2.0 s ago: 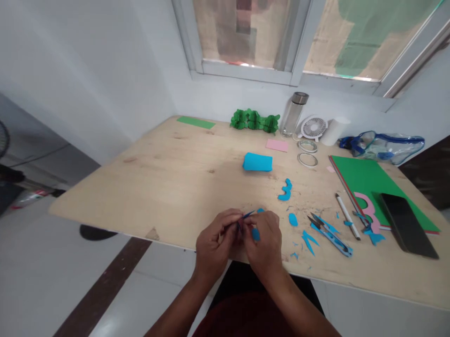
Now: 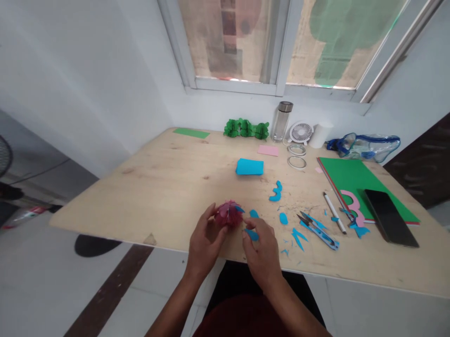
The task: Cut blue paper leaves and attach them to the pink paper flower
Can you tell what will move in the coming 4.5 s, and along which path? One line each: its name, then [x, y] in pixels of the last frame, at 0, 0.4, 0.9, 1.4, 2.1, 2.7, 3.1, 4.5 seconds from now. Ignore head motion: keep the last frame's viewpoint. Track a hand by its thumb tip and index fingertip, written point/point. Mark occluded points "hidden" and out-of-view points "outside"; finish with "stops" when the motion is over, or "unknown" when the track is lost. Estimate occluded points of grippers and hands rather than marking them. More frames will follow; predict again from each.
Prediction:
pink paper flower with blue leaves: [229, 214] [227, 216] [231, 217] [234, 221] [229, 223] [230, 224] [230, 223] [234, 225]
left hand: [226, 227]/[215, 205] [230, 228]/[217, 209] [214, 217]/[208, 202] [227, 226]/[223, 214] [226, 223]/[223, 213] [226, 221]/[221, 216] [226, 221]/[221, 216] [227, 226]/[222, 215]
right hand: [247, 234]/[243, 223] [250, 234]/[245, 227] [246, 227]/[244, 216] [241, 227]/[240, 211] [243, 223]/[237, 216] [244, 223]/[239, 216] [245, 223]/[239, 220] [290, 217]/[288, 224]

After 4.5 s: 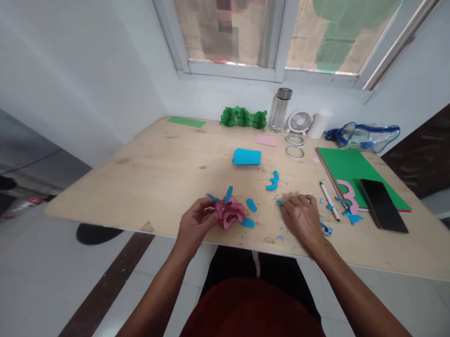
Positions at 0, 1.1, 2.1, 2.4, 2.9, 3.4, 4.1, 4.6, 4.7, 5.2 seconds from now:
oval blue paper leaf: [280, 203] [249, 236] [227, 238] [212, 223] [214, 217] [209, 215] [212, 215] [212, 218] [213, 219] hidden
left hand: [223, 214]/[218, 203] [247, 243]/[248, 230] [223, 242]/[225, 242] [208, 226]/[209, 227] [211, 221]/[213, 222] [213, 217]/[214, 217] [214, 217]/[214, 212] [220, 218]/[218, 210] [220, 218]/[220, 214] [218, 218]/[221, 219]
right hand: [285, 206]/[284, 212] [256, 237]/[248, 244] [243, 236]/[238, 236] [242, 220]/[239, 211] [239, 217]/[235, 210] [233, 216]/[231, 208] [234, 213]/[233, 207] [235, 213]/[233, 207] [235, 214]/[232, 207] [239, 218]/[237, 210]

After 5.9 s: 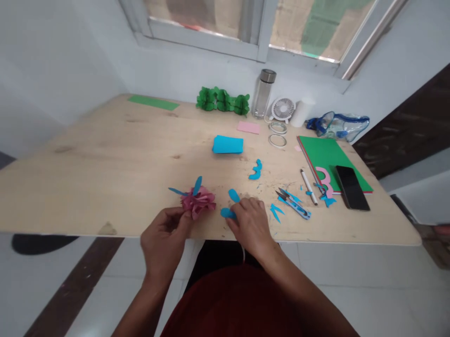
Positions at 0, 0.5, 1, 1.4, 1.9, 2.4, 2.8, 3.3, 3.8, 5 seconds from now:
oval blue paper leaf: [228, 213] [225, 215] [226, 216] [221, 215] [207, 230] [203, 237] [178, 225] [167, 218] [170, 215] [163, 203]
left hand: [191, 213]/[186, 213] [194, 212]/[191, 210] [195, 212]/[192, 208] [192, 214]/[186, 211] [200, 240]/[196, 229] [203, 243]/[204, 243] [179, 232]/[180, 232] [177, 223]/[174, 218] [181, 218]/[178, 206] [177, 206]/[185, 206]
right hand: [228, 218]/[231, 215] [230, 217]/[231, 216] [231, 220]/[230, 222] [229, 218]/[222, 215] [216, 231]/[209, 230] [215, 233]/[210, 236] [209, 211]/[202, 202] [203, 203]/[197, 194] [203, 205]/[197, 194] [208, 203]/[197, 200]

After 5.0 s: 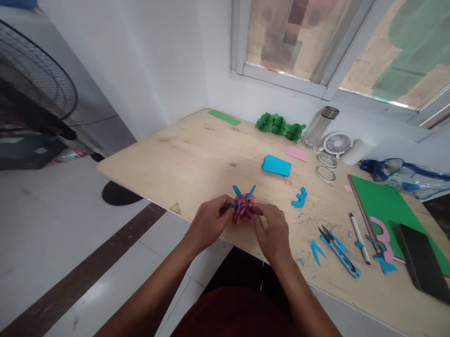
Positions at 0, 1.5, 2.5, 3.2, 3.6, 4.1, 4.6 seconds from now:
left hand: [234, 210]/[238, 212] [236, 209]/[242, 210] [226, 210]/[227, 215] [236, 208]/[243, 204] [235, 210]/[245, 202] [237, 209]/[246, 210] [236, 210]/[245, 208]

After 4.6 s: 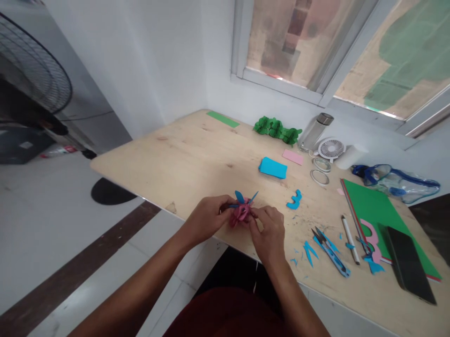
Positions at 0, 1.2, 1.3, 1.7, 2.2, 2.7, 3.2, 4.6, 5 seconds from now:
pink paper flower with blue leaves: [241, 213] [243, 211] [243, 211] [243, 211] [241, 211] [243, 211] [245, 219] [239, 223] [238, 224]
oval blue paper leaf: [232, 206] [231, 208] [231, 208] [231, 210] [230, 209] [232, 207] [232, 211] [240, 213] [238, 212]
left hand: [233, 210]/[242, 208] [235, 212]/[240, 215] [237, 212]/[241, 214] [237, 210]/[239, 215] stops
right hand: [251, 216]/[247, 213] [249, 215]/[246, 213] [249, 215]/[246, 213] [250, 216]/[245, 213] [249, 216]/[245, 214] [251, 217]/[248, 215] [262, 216]/[268, 197] [244, 215]/[247, 216] [243, 214]/[245, 216]

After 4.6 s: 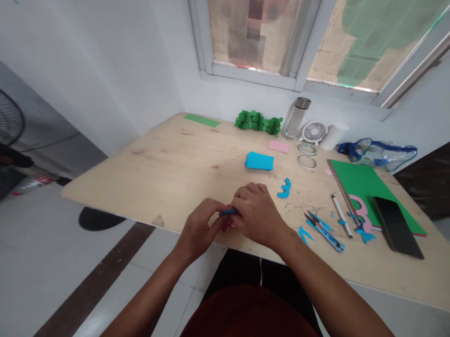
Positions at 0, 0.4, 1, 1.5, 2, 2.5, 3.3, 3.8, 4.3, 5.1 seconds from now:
pink paper flower with blue leaves: [228, 223] [227, 224] [233, 217] [230, 217] [231, 218] [229, 213] [227, 214] stops
left hand: [226, 215]/[229, 215] [224, 215]/[225, 216] [222, 214]/[223, 214] [218, 216]/[220, 204] [221, 219]/[231, 206] [218, 209]/[230, 193] [217, 204]/[224, 203] [220, 207]/[225, 206] stops
right hand: [232, 214]/[235, 214] [230, 213]/[233, 215] [256, 200]/[249, 191] [241, 212]/[236, 207] [239, 212]/[237, 210] [239, 211]/[236, 209] [236, 214]/[232, 211] [230, 214]/[225, 205] [232, 209]/[225, 210] [231, 212]/[224, 209]

